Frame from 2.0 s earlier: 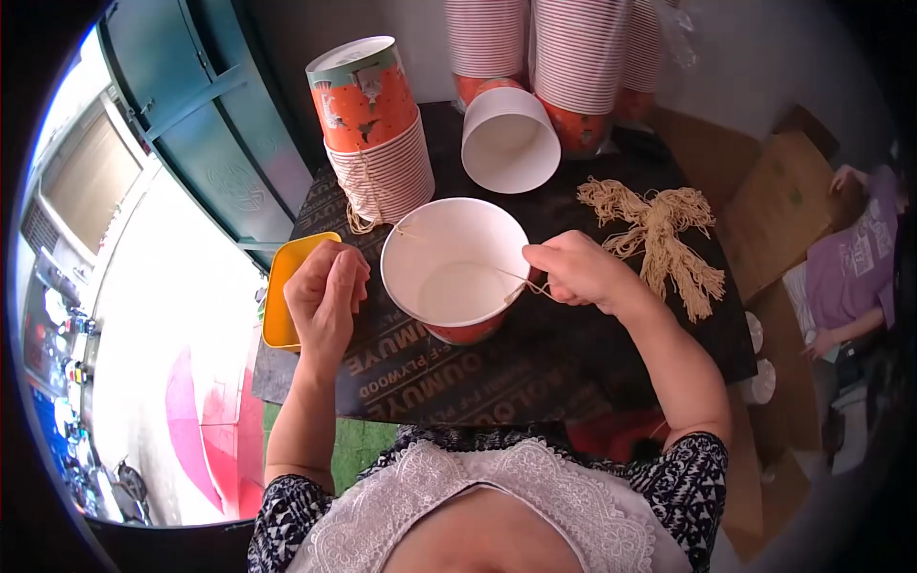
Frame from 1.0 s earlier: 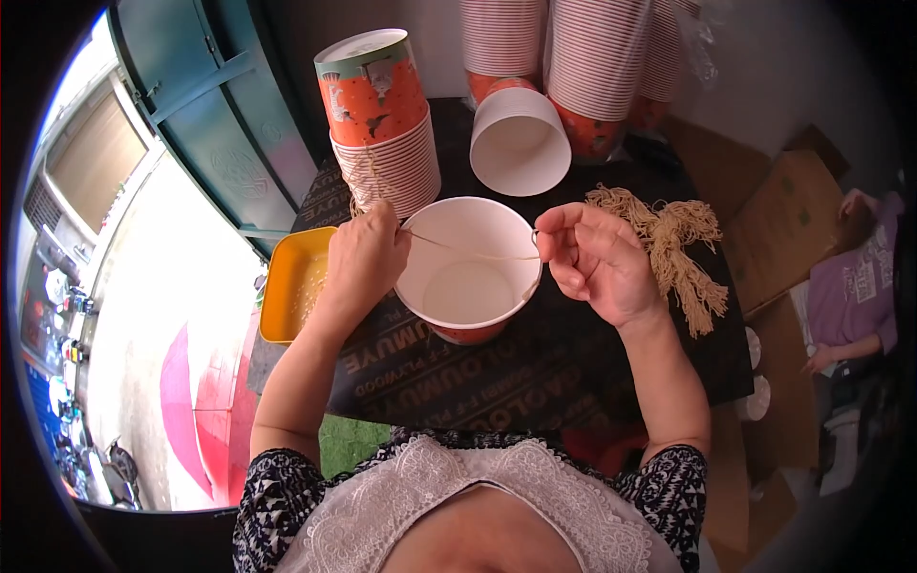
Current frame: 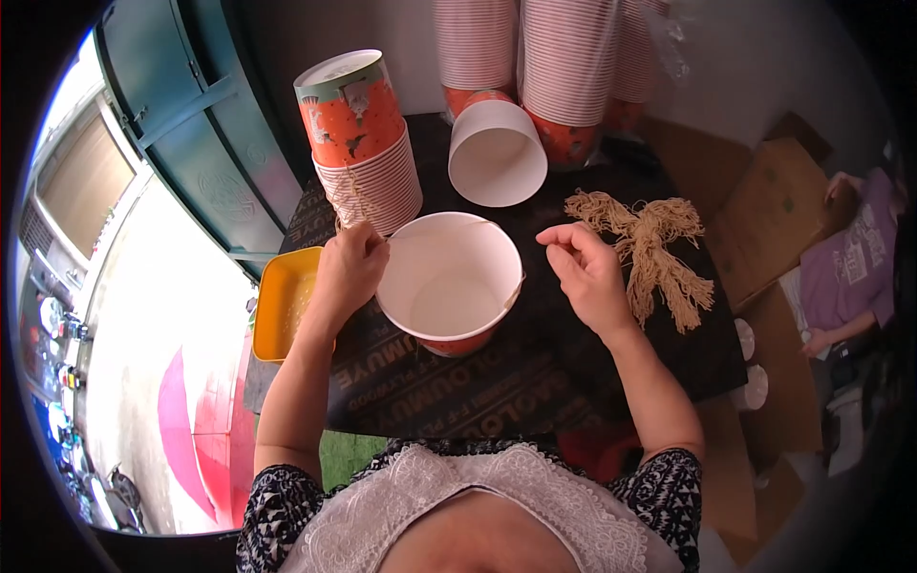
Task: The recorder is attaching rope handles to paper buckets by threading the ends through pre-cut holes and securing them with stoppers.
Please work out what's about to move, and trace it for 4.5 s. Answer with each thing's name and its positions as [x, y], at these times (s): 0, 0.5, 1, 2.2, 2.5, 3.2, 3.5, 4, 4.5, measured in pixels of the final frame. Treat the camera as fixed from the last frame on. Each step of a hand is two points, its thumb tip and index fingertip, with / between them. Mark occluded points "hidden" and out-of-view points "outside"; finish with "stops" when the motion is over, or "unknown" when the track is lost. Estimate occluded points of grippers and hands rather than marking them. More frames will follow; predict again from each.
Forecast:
orange paper bucket with white inside: [450, 282] [447, 282] [442, 284] [444, 283] [448, 285] [454, 213] [439, 230] [250, 167] [244, 79]
beige rope handle: [476, 222] [468, 232] [467, 239] [449, 252] [463, 246] [530, 188] [545, 219] [391, 157] [284, 127]
left hand: [382, 247]/[376, 250] [380, 244]/[374, 248] [379, 239]/[373, 241] [374, 266]/[360, 252] [365, 291]/[355, 283] [378, 259]/[385, 249] [348, 261]/[356, 260] [175, 191]/[180, 189] [199, 63]/[191, 67]
right hand: [550, 249]/[540, 240] [511, 304]/[508, 290] [501, 318]/[508, 312] [487, 239]/[490, 210] [496, 240]/[508, 242] [524, 227]/[512, 247] [533, 245]/[512, 265] [533, 268]/[517, 271] [526, 285]/[513, 290]

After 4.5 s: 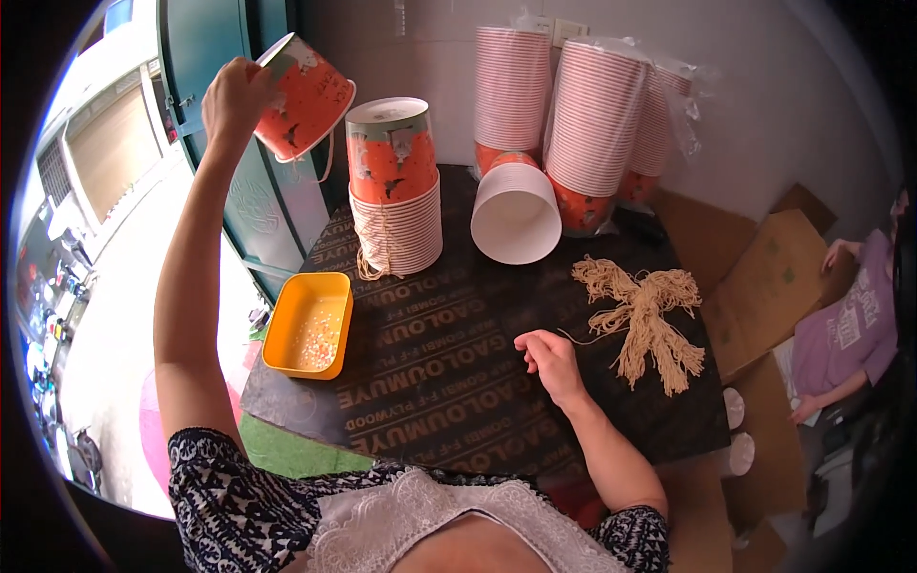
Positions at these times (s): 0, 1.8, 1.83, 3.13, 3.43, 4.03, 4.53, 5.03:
orange paper bucket with white inside: [302, 100] [394, 140] stops
beige rope handle: [330, 155] [387, 187] [387, 188] hidden hidden hidden hidden hidden
left hand: [263, 72]/[254, 74] [403, 97]/[391, 93] [402, 98]/[392, 94] [408, 112]/[399, 105] [407, 112]/[399, 104] [406, 114]/[397, 103] [398, 122]/[393, 112] [404, 127]/[397, 118]

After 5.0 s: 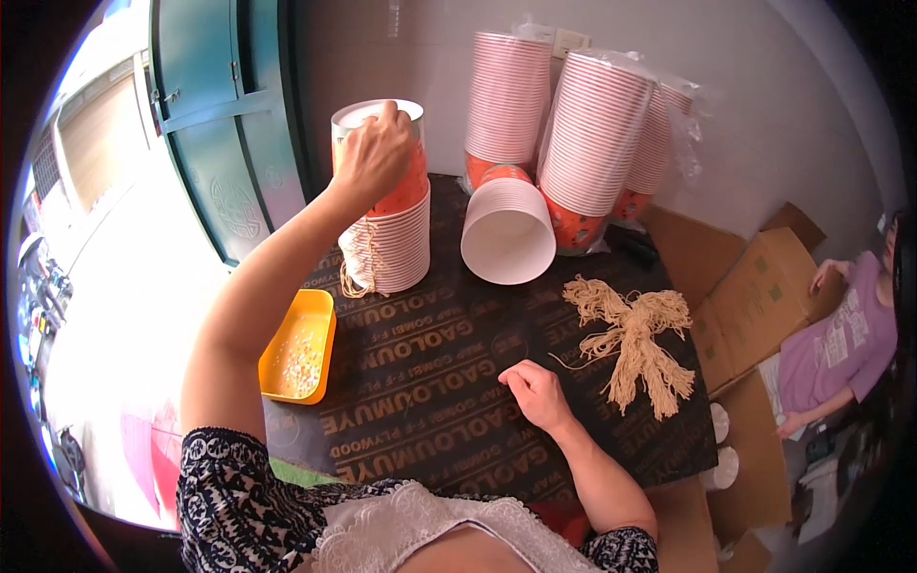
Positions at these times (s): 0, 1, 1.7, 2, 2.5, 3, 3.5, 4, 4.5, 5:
orange paper bucket with white inside: [507, 233] [510, 236] [507, 236] [506, 235] [493, 236] [496, 265] [442, 313] [434, 343] stops
left hand: [396, 136]/[389, 126] [483, 234]/[487, 226] [482, 207]/[487, 199] [480, 205]/[484, 199] [466, 202]/[469, 198] [471, 239]/[475, 225] [398, 274]/[385, 287] [345, 328]/[337, 327] [355, 370]/[369, 400] [362, 380]/[369, 405]
right hand: [511, 372]/[505, 375] [491, 372]/[487, 376] [487, 374]/[486, 378] [490, 372]/[487, 377] [488, 370]/[487, 375] [491, 370]/[486, 375] [492, 362]/[485, 352] [490, 365]/[479, 349] [481, 362]/[473, 355] [483, 359]/[472, 348]

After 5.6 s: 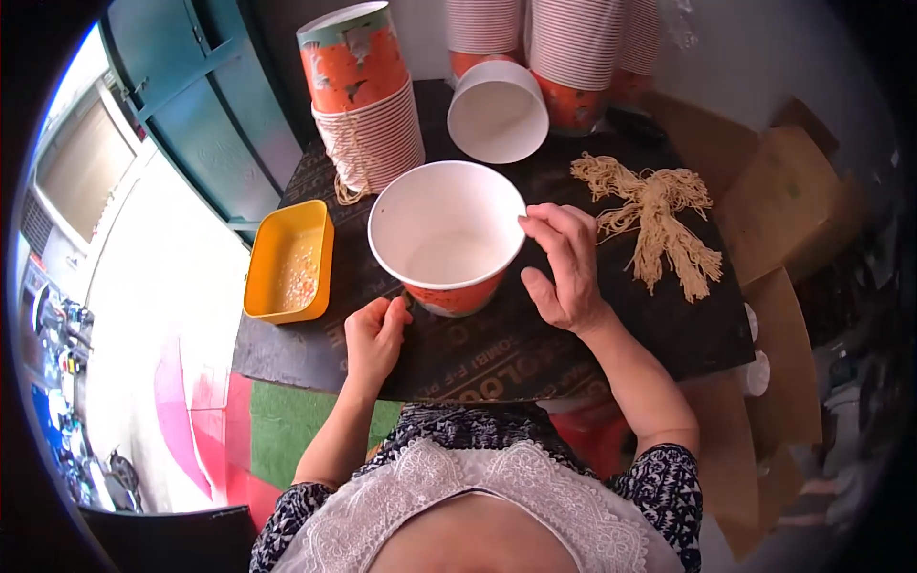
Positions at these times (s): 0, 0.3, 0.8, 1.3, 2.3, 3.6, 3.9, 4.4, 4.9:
orange paper bucket with white inside: [447, 235] [441, 237] [446, 226] [425, 223] stops
beige rope handle: hidden hidden hidden hidden [577, 253] [577, 285] stops
left hand: [397, 298]/[404, 322] [377, 290]/[383, 312] [411, 297]/[410, 259] [382, 274]/[376, 247] [385, 312]/[392, 310] [414, 318]/[412, 318] [391, 301]/[388, 307] [385, 297]/[381, 306] [433, 230]/[450, 213]
right hand: [527, 264]/[528, 221] [515, 258]/[511, 212] [529, 233]/[517, 220] [540, 231]/[538, 204] [500, 305]/[505, 301] [488, 304]/[499, 314] [494, 277]/[511, 287] [490, 272]/[506, 280] [481, 263]/[493, 264]

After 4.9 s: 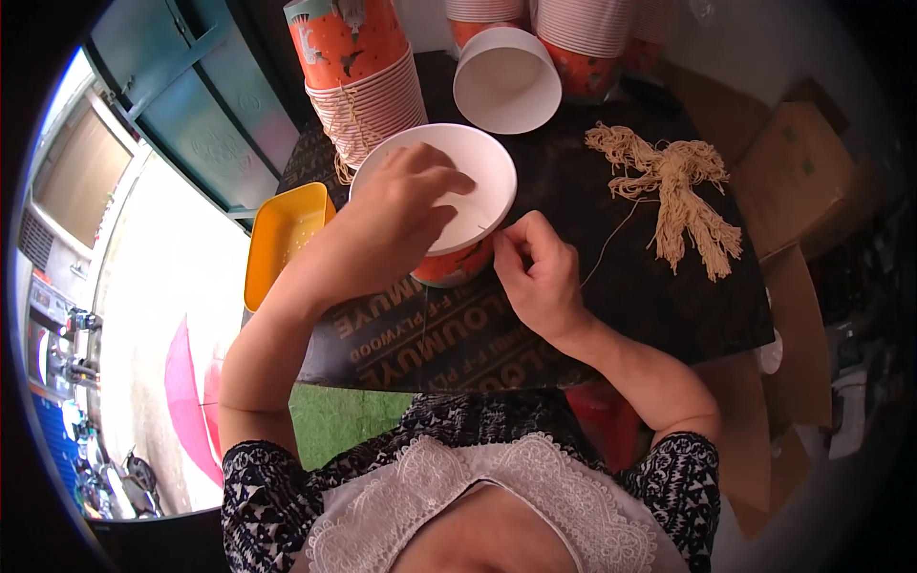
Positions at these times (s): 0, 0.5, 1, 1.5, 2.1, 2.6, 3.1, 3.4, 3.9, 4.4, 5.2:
beige rope handle: [598, 259] [600, 265] [602, 261] [535, 210] [521, 210] [503, 195] [499, 197] [507, 193] [502, 200] stops
left hand: [442, 209]/[460, 189] [475, 228]/[469, 226] [488, 225]/[477, 229] [500, 221]/[495, 221] [498, 215]/[488, 219] [499, 217]/[490, 219] [493, 209]/[488, 210] [493, 222]/[486, 214] [483, 210]/[482, 200] [481, 217]/[481, 209] [479, 214]/[478, 206]
right hand: [496, 242]/[509, 243] [495, 237]/[505, 234] [500, 225]/[499, 198] [541, 208]/[530, 188] [530, 208]/[521, 193] [513, 208]/[513, 202] [511, 226]/[513, 219] [521, 204]/[512, 192] [516, 205]/[507, 193] [507, 198]/[484, 186] [505, 200]/[499, 209]

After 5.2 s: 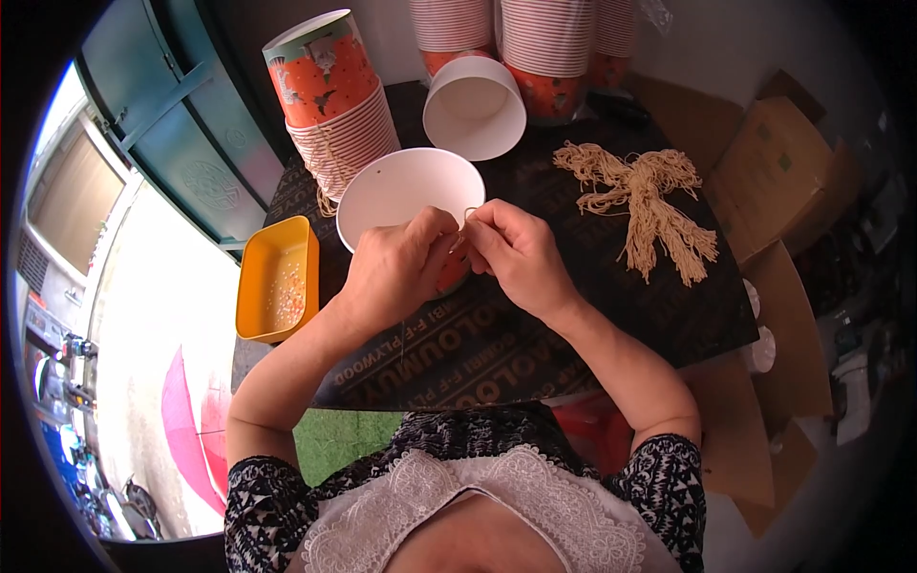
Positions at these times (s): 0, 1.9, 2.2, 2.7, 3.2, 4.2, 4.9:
beige rope handle: [466, 226] [466, 244] [473, 246] [475, 252] [473, 252] [484, 257] [474, 250]
left hand: [445, 240]/[443, 232] [437, 229]/[431, 224] [442, 244]/[439, 233] [453, 260]/[451, 252] stops
right hand: [468, 226]/[464, 235] [477, 262]/[478, 256] [486, 249]/[481, 255] [478, 242]/[479, 242] [476, 237]/[472, 238] [493, 240]/[488, 242] [482, 254]/[483, 246]

